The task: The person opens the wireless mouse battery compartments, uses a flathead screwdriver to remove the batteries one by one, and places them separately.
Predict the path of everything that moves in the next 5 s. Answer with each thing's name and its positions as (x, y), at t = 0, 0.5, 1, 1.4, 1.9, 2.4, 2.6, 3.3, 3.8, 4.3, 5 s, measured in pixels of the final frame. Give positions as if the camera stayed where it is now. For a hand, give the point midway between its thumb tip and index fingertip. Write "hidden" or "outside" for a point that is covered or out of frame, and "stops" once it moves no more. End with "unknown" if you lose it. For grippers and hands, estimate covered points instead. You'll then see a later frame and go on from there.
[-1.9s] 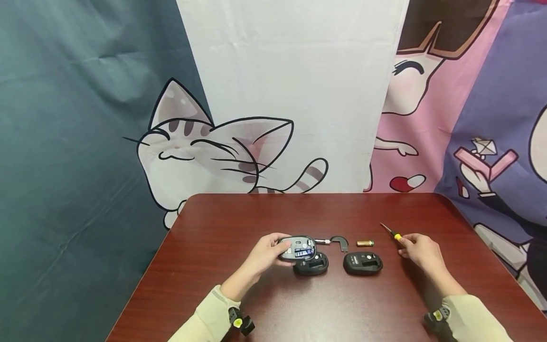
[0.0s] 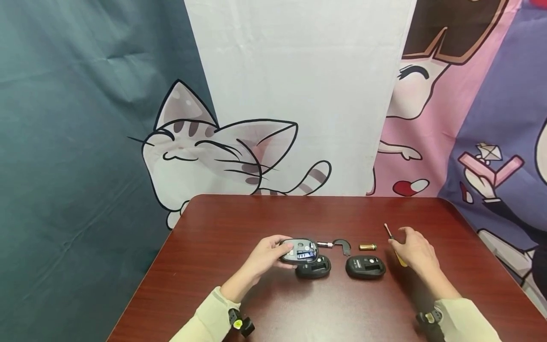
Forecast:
wireless mouse with gray underside: (298, 251) (300, 251) (302, 251) (301, 251) (304, 252) (306, 254) (306, 254) (305, 254) (304, 255) (296, 253) (277, 255)
left hand: (294, 245) (296, 244) (296, 246) (296, 246) (299, 246) (300, 247) (300, 248) (300, 248) (299, 248) (291, 247) (273, 249)
right hand: (398, 238) (376, 236) (361, 241) (350, 246) (337, 253) (327, 258) (324, 260) (320, 262) (318, 263) (315, 260) (308, 250)

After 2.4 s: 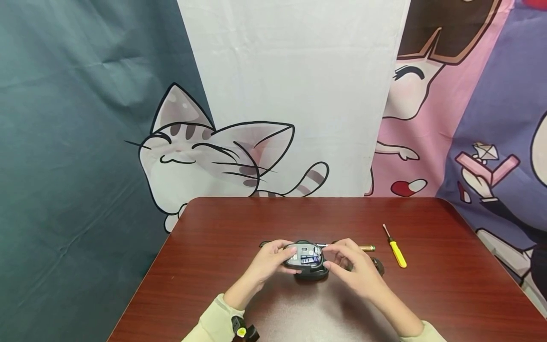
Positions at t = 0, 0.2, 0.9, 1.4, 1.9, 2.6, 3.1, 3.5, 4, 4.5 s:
wireless mouse with gray underside: (303, 256) (303, 256) (303, 256) (301, 256) (293, 255) (275, 257) (268, 265) (264, 269) stops
blue and white battery: (310, 259) (310, 259) (310, 260) (308, 260) (301, 259) (297, 249) (292, 240) (288, 240) (283, 242) (284, 246)
left hand: (297, 249) (297, 250) (297, 250) (296, 250) (288, 249) (271, 251) (263, 260) (261, 264) stops
right hand: (324, 259) (322, 262) (317, 263) (315, 264) (312, 262) (306, 252) (299, 244) (294, 243) (288, 244) (288, 247)

